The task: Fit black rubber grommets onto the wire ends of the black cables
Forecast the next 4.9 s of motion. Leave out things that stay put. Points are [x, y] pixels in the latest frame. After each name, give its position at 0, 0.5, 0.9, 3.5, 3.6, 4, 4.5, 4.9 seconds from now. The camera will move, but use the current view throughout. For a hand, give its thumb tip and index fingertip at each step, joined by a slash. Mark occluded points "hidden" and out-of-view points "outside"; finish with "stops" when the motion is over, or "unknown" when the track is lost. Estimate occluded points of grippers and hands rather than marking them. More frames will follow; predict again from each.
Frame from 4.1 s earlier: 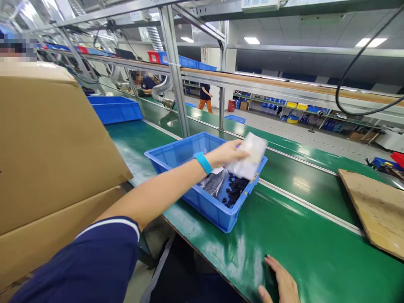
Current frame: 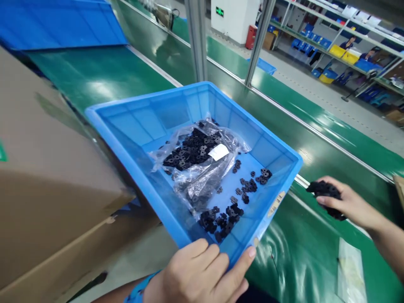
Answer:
blue plastic bin: [202, 168] [202, 167] [204, 171] hidden hidden [203, 161] [233, 175] [233, 175]
handful of black rubber grommets: [326, 196] [306, 225] [305, 220] [299, 228] [299, 228] [299, 228] hidden hidden
handful of black rubber grommets: [221, 221] [221, 221] [221, 221] [220, 234] [220, 223] [298, 173] [299, 221] hidden
right hand: [314, 197]/[313, 191] [300, 236]/[301, 214] [311, 228]/[317, 211] [223, 247]/[221, 241] [223, 235]/[220, 230] [280, 174]/[277, 176] [278, 233]/[283, 216] [342, 281]/[355, 270]

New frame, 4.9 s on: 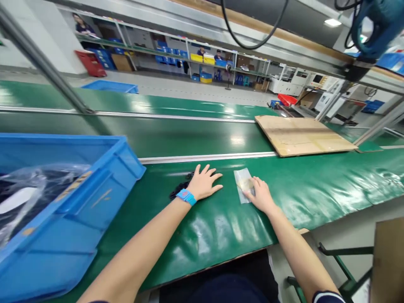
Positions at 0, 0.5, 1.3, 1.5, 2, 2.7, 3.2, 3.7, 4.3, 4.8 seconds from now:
clear zip bag with yellow plate: [245, 185] [218, 192] [217, 184] [217, 186] [218, 185] [226, 181] [226, 183] [256, 187] stops
cardboard box of black cables: [389, 261] [389, 261] [389, 261] [389, 261] [389, 261] [389, 261] [389, 261] outside outside outside
left hand: [221, 184]/[221, 175] [196, 181]/[194, 178] [211, 194]/[212, 193] [214, 197]/[215, 194] [216, 200]/[218, 189] [213, 177]/[211, 179] unknown
right hand: [245, 190]/[250, 177] [221, 214]/[222, 193] [230, 193]/[230, 196] [229, 198]/[229, 195] [237, 187]/[237, 190] [247, 182]/[249, 185] [250, 179]/[252, 178] unknown

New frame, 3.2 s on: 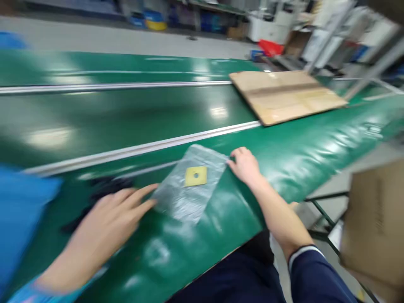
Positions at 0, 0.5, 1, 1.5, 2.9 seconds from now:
clear zip bag with yellow plate: [191, 181] [230, 186] [230, 186] [230, 186] hidden
cardboard box of black cables: [377, 227] outside outside outside outside
right hand: [229, 163]/[232, 160] outside outside outside unknown

